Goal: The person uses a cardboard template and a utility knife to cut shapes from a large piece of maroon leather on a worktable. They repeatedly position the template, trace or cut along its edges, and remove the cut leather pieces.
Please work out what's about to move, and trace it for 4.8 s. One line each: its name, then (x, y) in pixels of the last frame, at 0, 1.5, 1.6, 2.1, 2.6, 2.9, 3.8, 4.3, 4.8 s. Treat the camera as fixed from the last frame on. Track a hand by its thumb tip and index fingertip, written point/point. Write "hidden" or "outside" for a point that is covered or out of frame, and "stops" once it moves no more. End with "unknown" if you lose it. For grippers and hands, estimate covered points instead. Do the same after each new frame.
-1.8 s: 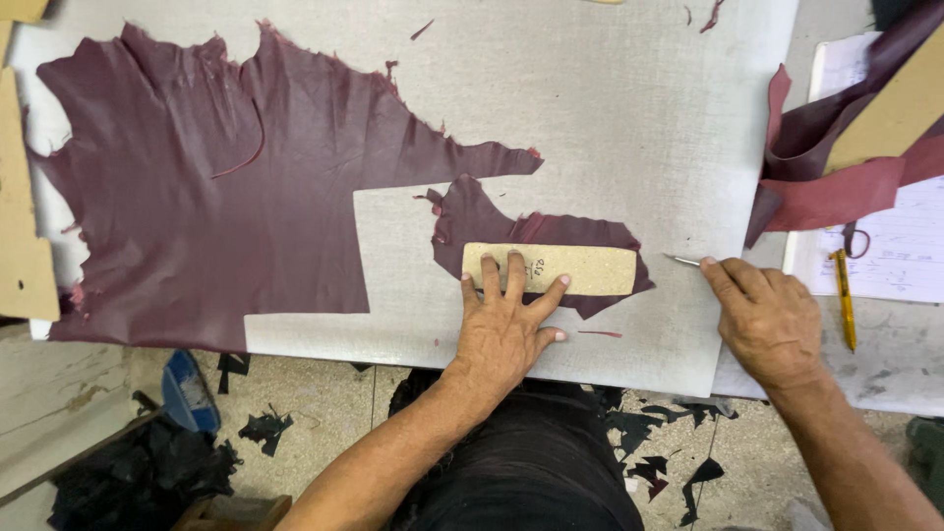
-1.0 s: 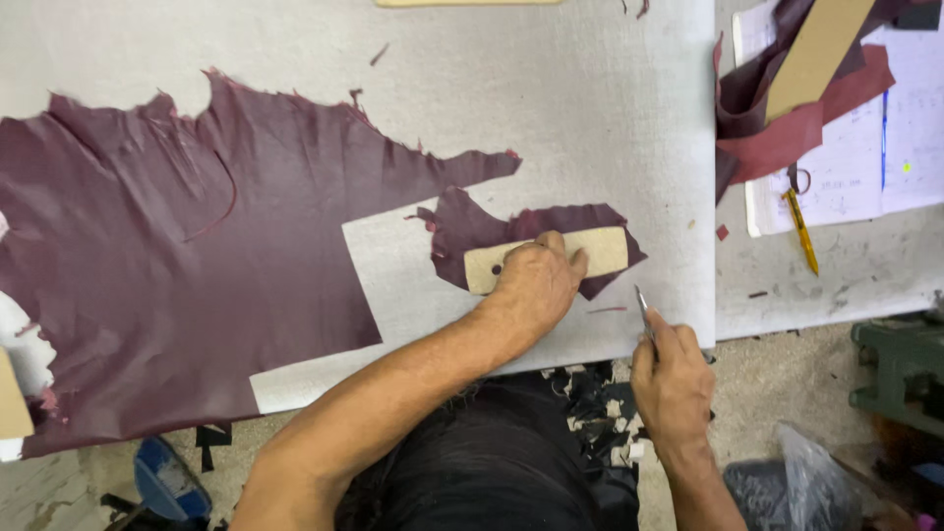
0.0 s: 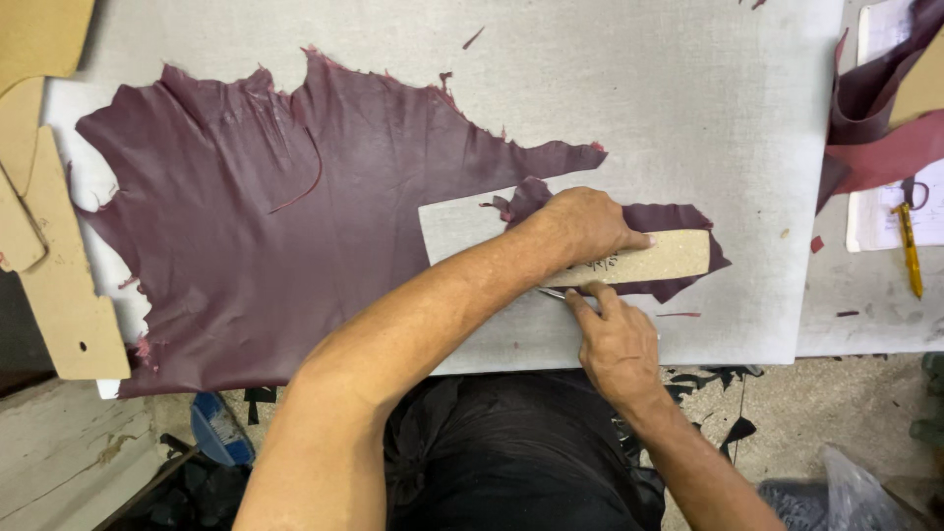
metal utility knife: (558, 295) (665, 248) (650, 237) (872, 209) hidden hidden hidden (850, 173) (850, 173)
small rectangular cardboard template: (622, 258) (587, 92) stops
small ragged maroon leather scrap: (649, 217) (599, 232) (567, 232) (576, 188) (530, 300) (478, 320) (113, 404) (236, 312) (305, 287)
rectangular maroon leather strip: hidden (598, 244) (588, 240) (768, 230) hidden hidden hidden hidden hidden
left hand: (609, 248)/(641, 252) (603, 212)/(587, 199) (595, 201)/(578, 187) (500, 217)/(488, 212) (579, 287)/(581, 277) (572, 288)/(568, 280) (333, 451)/(316, 370) (368, 256)/(369, 234) (395, 273)/(399, 262)
right hand: (589, 317)/(573, 293) (640, 226)/(655, 217) (619, 217)/(635, 210) (879, 229)/(901, 227) (765, 173)/(785, 151) (604, 220)/(608, 199) (261, 485)/(183, 435) (292, 435)/(225, 413) (433, 262)/(418, 248)

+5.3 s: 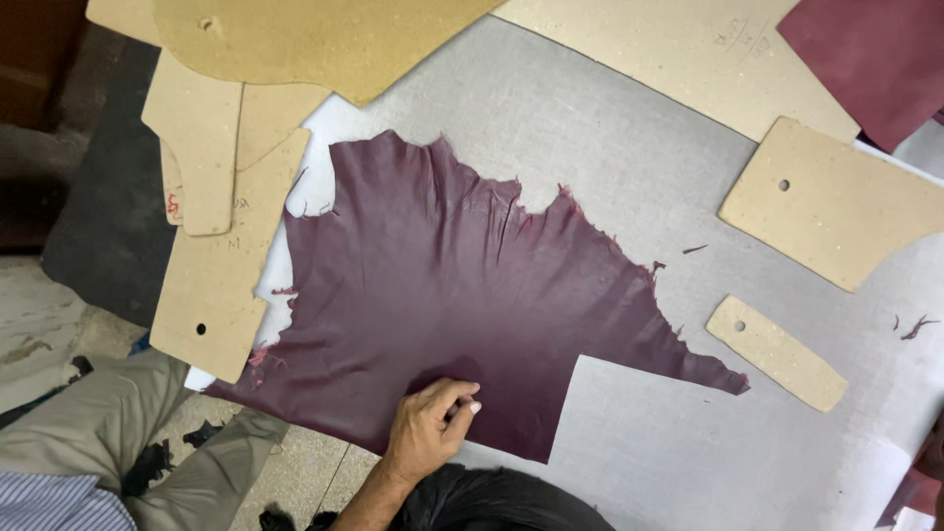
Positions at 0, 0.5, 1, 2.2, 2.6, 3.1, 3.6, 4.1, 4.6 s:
large maroon leather hide: (443, 302) (444, 289) (429, 299) (538, 328) (554, 322) (560, 344) (572, 340) (567, 325) (547, 327)
left hand: (478, 403)/(476, 386) (530, 432)/(542, 409) (536, 416)/(538, 404) (689, 411)/(705, 359) (574, 386)/(585, 326) (575, 272)/(588, 207) (585, 331)/(585, 258) (512, 374)/(494, 312) (471, 361)/(442, 301)
right hand: (781, 131)/(790, 103) (647, 324)/(674, 332) (638, 307)/(660, 315) (667, 408)/(684, 383) (547, 457)/(554, 401) (650, 306)/(688, 246) (654, 303)/(690, 243) (625, 338)/(678, 297) (568, 387)/(613, 338)

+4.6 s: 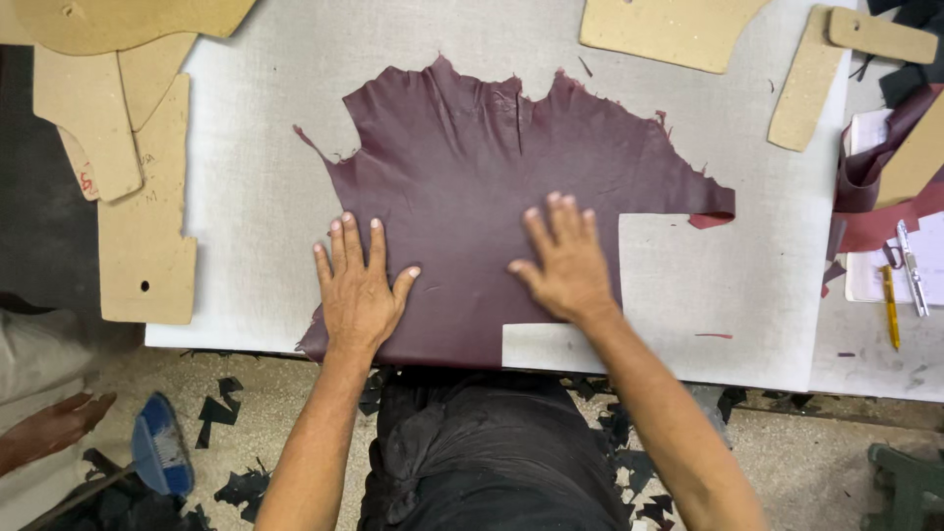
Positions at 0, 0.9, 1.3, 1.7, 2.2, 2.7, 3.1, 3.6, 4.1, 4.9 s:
large maroon leather hide: (479, 221) (477, 215) (475, 218) (475, 216) (485, 203) (477, 217) stops
curved tapered cardboard template: (89, 112) (89, 112) (89, 112) (89, 112) (89, 112) (89, 112) (89, 112) (89, 112) (45, 94) (508, 345)
small cardboard card with handwritten sizes: (77, 165) (77, 165) (77, 165) (77, 165) (77, 165) (77, 165) (77, 165) (77, 165) (125, 152) (201, 222)
left hand: (416, 269)/(371, 222) (586, 263)/(570, 214) (575, 276)/(575, 234) (563, 234)/(559, 167) (564, 236)/(559, 172) (549, 211)/(532, 153) (586, 289)/(573, 222) (184, 200)/(79, 180) (99, 157)/(65, 146) (381, 317)/(392, 318)
right hand: (510, 261)/(535, 204) (604, 194)/(605, 165) (605, 194)/(604, 168) (577, 220)/(614, 176) (577, 224)/(612, 172) (591, 220)/(602, 179) (630, 206)/(628, 189) (610, 221)/(619, 213) (601, 316)/(603, 307) (613, 345)/(575, 348)

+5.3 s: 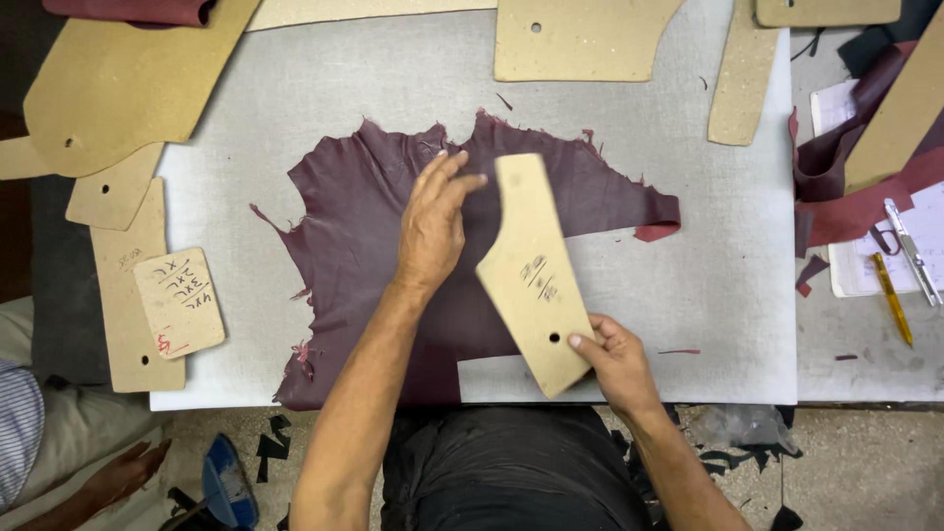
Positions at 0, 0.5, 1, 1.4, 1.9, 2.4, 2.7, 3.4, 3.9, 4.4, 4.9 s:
large maroon leather hide: (420, 258) (420, 258) (420, 258) (420, 258) (425, 263) (425, 263) (432, 275) (432, 273) (431, 276) (423, 275) (416, 276)
curved tapered cardboard template: (537, 274) (525, 251) (538, 269) (538, 237) (543, 193) (580, 216) (571, 211) (573, 207) (570, 211) (542, 197) (541, 202)
left hand: (455, 198)/(475, 180) (510, 351)/(503, 302) (496, 335)/(487, 300) (455, 276)/(471, 259) (531, 252)/(528, 205) (550, 250)/(546, 210) (463, 180)/(453, 152) (464, 179)/(453, 162) (463, 158)/(442, 152) (425, 169)/(426, 144) (540, 232)/(503, 176)
right hand: (572, 337)/(565, 321) (548, 317)/(566, 308) (554, 341)/(553, 339) (619, 306)/(621, 295) (685, 245)/(679, 217) unknown

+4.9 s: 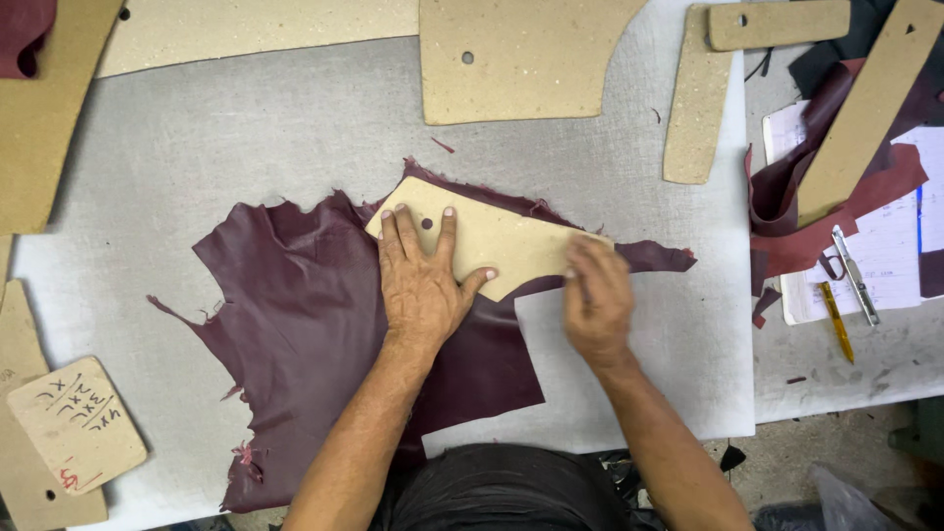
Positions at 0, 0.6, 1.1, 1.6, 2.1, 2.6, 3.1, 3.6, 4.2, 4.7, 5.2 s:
metal utility knife: (854, 276) (854, 276) (854, 276) (854, 276) (854, 276) (854, 276) (854, 276) (854, 276) (834, 261) (736, 198) (422, 271)
large maroon leather hide: (361, 339) (357, 337) (370, 332) (366, 334) (364, 330) (364, 333) (370, 331) (370, 331) (370, 331) (394, 320) (392, 333)
curved tapered cardboard template: (490, 243) (475, 244) (468, 247) (470, 245) (471, 241) (480, 241) (498, 240) (500, 240) (490, 242) (496, 239) (500, 241)
left hand: (492, 272)/(445, 213) (482, 275)/(439, 217) (571, 321)/(572, 265) (575, 326)/(582, 266) (575, 326)/(582, 268) (594, 315)/(590, 256) (491, 265)/(453, 214) (492, 271)/(451, 217) (416, 240)/(389, 191) (264, 239)/(228, 237) (257, 283)/(227, 287)
right hand: (573, 264)/(569, 242) (603, 242)/(601, 223) (610, 239)/(606, 230) (612, 236)/(611, 230) (608, 239)/(605, 235) (619, 274)/(616, 261) (604, 275)/(607, 270) (605, 272)/(606, 266) (816, 280)/(837, 263) (681, 232)/(695, 203) (451, 270)/(436, 241)

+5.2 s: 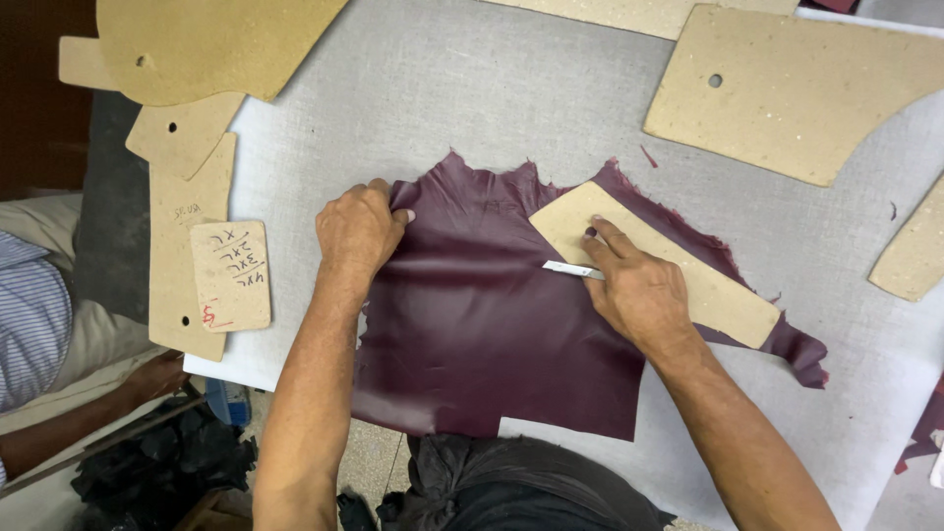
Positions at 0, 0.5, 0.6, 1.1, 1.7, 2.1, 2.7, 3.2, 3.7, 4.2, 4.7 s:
metal utility knife: (578, 270) (586, 254) (654, 209) (555, 211) (632, 180) (623, 209) (776, 341) (812, 379) (588, 279) (572, 269) (663, 339)
curved tapered cardboard template: (652, 270) (647, 267) (645, 261) (647, 282) (641, 271) (635, 266) (627, 270) (640, 269) (660, 284) (655, 283) (645, 271)
left hand: (410, 216)/(383, 209) (448, 232)/(440, 213) (545, 269)/(539, 238) (654, 320)/(619, 238) (657, 326)/(630, 237) (645, 323)/(615, 231) (698, 355)/(745, 323) (702, 337)/(737, 322) (639, 230)/(631, 190) (612, 236)/(626, 217) (632, 303)/(632, 234)
right hand: (593, 279)/(592, 245) (598, 261)/(605, 226) (647, 230)/(661, 195) (601, 215)/(577, 200) (670, 201)/(650, 176) (652, 253)/(647, 220) (765, 367)/(780, 341) (818, 418)/(811, 391) (604, 309)/(604, 286) (594, 315)/(589, 280) (703, 359)/(679, 341)

